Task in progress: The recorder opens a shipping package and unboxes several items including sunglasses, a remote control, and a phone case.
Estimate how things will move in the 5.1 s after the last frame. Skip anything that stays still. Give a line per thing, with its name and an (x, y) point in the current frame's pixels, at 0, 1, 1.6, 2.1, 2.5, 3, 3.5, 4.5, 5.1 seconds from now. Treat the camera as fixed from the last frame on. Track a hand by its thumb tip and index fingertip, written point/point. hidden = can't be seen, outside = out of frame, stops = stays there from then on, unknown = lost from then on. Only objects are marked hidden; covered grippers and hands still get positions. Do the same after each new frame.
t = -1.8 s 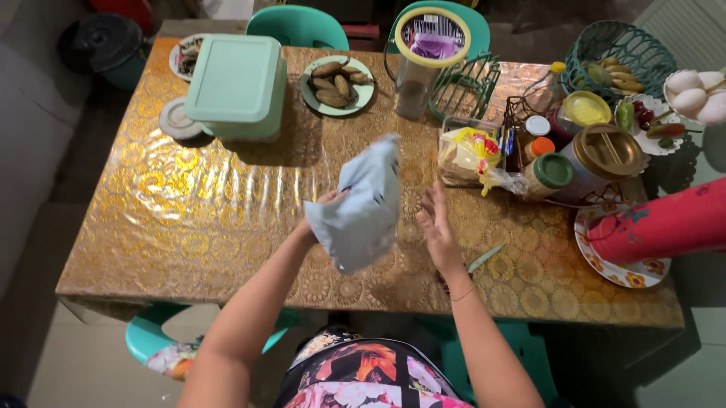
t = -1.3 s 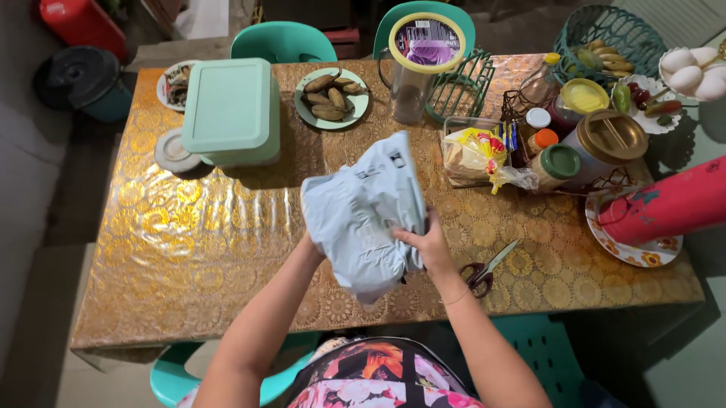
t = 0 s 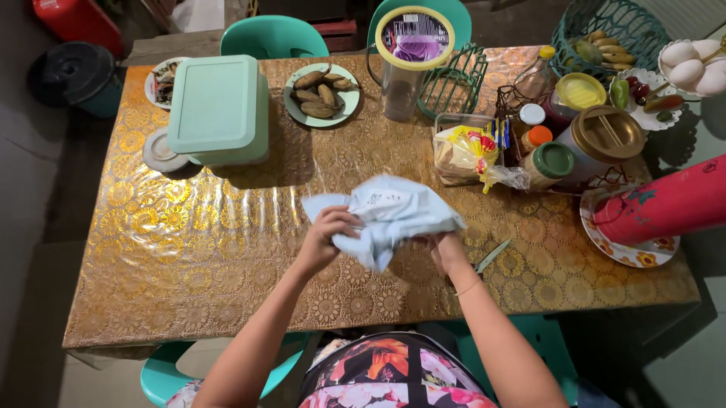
light blue plastic mailer bag: (386, 218) (375, 238) (372, 240) (370, 237) (371, 234) (365, 233) (362, 232) (363, 236) (361, 239)
scissors with dark red handles: (484, 263) (475, 265) (477, 271) (491, 273) (430, 289) (392, 287) (389, 269) (384, 273) (372, 266)
left hand: (356, 241)/(359, 238) (348, 269)/(355, 260) (362, 259)/(361, 245) (358, 238)/(354, 235) (358, 239)/(355, 236) (356, 247)/(354, 244) (355, 255)/(357, 248) (350, 251)/(346, 249) (351, 255)/(347, 252)
right hand: (432, 220)/(422, 212) (461, 269)/(474, 273) (464, 282)/(486, 283) (482, 296)/(494, 296) (432, 283)/(426, 297) (401, 272)/(396, 317) (391, 258)/(401, 290) (392, 275)/(394, 300) (373, 270)/(375, 286)

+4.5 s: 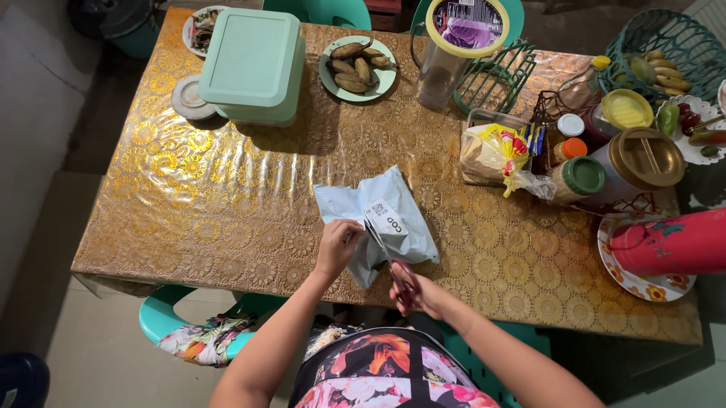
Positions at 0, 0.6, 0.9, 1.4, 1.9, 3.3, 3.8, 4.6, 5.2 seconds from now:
light blue plastic mailer bag: (378, 222) (375, 224) (374, 222) (368, 222) (362, 220) (375, 222) (365, 244) (369, 240) (370, 240)
scissors with dark red handles: (391, 263) (375, 257) (373, 250) (380, 246) (413, 211) (406, 198) (397, 219) (392, 247) (386, 229)
left hand: (362, 235)/(358, 231) (362, 239)/(359, 235) (365, 242)/(363, 240) (352, 235)/(347, 231) (337, 221)/(336, 217) (377, 214)/(352, 203) (359, 223)/(356, 217) (361, 216)/(351, 211) (367, 218)/(356, 215)
right hand: (400, 266)/(398, 291) (381, 257)/(380, 273) (388, 239)/(379, 258) (392, 243)/(387, 259) (388, 237)/(386, 226) (394, 225)/(399, 223) (378, 254)/(383, 249) (399, 267)/(397, 290) (392, 247)/(393, 268)

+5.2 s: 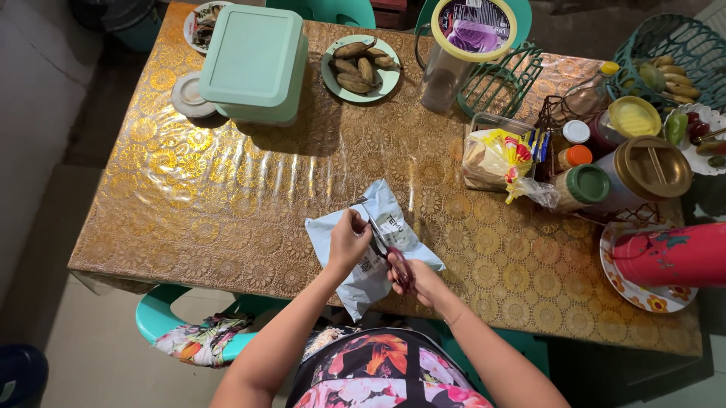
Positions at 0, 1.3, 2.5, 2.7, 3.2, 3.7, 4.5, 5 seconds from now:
light blue plastic mailer bag: (372, 247) (393, 245) (387, 253) (391, 248) (395, 247) (400, 249) (397, 240) (394, 237)
scissors with dark red handles: (389, 252) (491, 275) stops
left hand: (370, 225)/(358, 221) (390, 218)/(392, 215) (386, 217)/(379, 218) (367, 206)/(361, 209) (332, 194)/(327, 198) (373, 220)/(336, 197) (336, 239)/(318, 209) (313, 239)/(303, 207)
right hand: (395, 255)/(395, 275) (410, 233)/(413, 203) (413, 228)/(414, 223) (428, 225)/(428, 224) (464, 229)/(464, 224) (405, 268)/(421, 264) (412, 281)/(425, 282) (428, 280)/(438, 278)

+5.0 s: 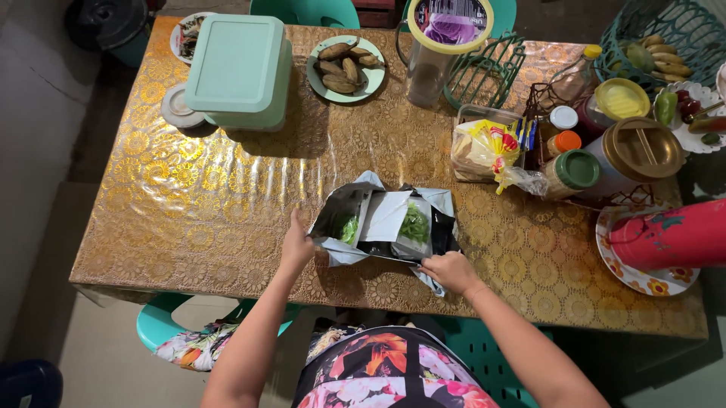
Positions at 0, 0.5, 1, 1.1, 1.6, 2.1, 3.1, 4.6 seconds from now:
clear packet of green pieces: (347, 227) (347, 227) (369, 233) (372, 236) (405, 221) (400, 223) (385, 221) (376, 217)
clear packet of green pieces: (415, 226) (415, 226) hidden hidden hidden hidden (423, 226) (450, 207)
left hand: (305, 236)/(292, 205) (341, 239)/(326, 216) (332, 225)/(339, 245) (329, 226)/(335, 248) (344, 224)/(334, 197) (388, 219)/(392, 208) (372, 217)/(375, 207) (362, 213)/(368, 207)
right hand: (419, 270)/(430, 268) (385, 255)/(392, 255) (363, 234)/(381, 221) (367, 232)/(382, 226) (411, 221)/(414, 205) (417, 212)/(413, 202) (417, 238)/(430, 219) (460, 223)/(472, 210)

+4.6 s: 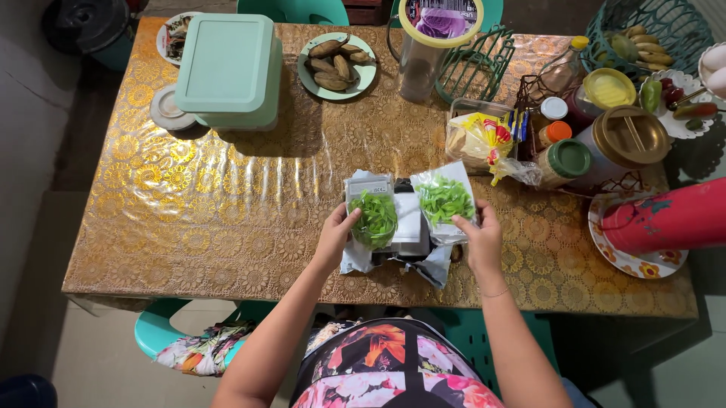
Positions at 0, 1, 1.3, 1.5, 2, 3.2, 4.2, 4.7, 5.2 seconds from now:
clear packet of green pieces: (372, 214) (327, 215) (294, 217) (271, 222) (263, 240) stops
clear packet of green pieces: (445, 201) (360, 198) (325, 197) (301, 203) (291, 222) (299, 226) stops
white pouch with printed label: (356, 218) (356, 218) (356, 218) (356, 218) (356, 218) (360, 222) (386, 196) (400, 198) (396, 190)
left hand: (358, 210)/(363, 205) (328, 210)/(332, 197) (291, 211)/(298, 201) (267, 216)/(276, 208) (262, 237)/(261, 228) (337, 218)/(343, 212) (383, 214)/(384, 206) (397, 209)/(400, 206) (389, 201)/(391, 199)
right hand: (455, 217)/(466, 204) (371, 218)/(378, 202) (336, 214)/(343, 203) (308, 217)/(316, 208) (297, 235)/(308, 223) (367, 233)/(364, 230) (411, 194)/(409, 175) (416, 208)/(415, 196) (454, 196)/(444, 195)

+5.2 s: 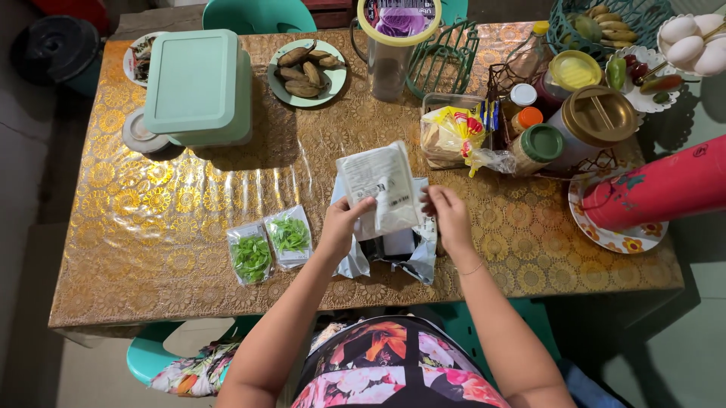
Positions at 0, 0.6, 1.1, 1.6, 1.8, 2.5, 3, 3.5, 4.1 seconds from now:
scissors with dark red handles: hidden (436, 236) (447, 237) (456, 227) (458, 216) (381, 229) (375, 238) (374, 233) (388, 229)
white pouch with printed label: (379, 189) (373, 178) (371, 179) (357, 170) (354, 167) (352, 168) (310, 158) (325, 166) (350, 173)
left hand: (370, 201)/(372, 199) (358, 184)/(362, 181) (373, 197)/(373, 186) (361, 192)/(363, 181) (339, 177)/(351, 180) (338, 181)/(335, 179) (321, 186)/(323, 182) (343, 191)/(344, 185) (363, 202)/(360, 198)
right hand: (433, 190)/(424, 190) (427, 240)/(441, 240) (443, 248)/(461, 241) (457, 241)/(471, 234) (448, 231)/(468, 235) (375, 254)/(376, 246) (369, 259)/(377, 258) (369, 253)/(371, 255) (383, 246)/(384, 248)

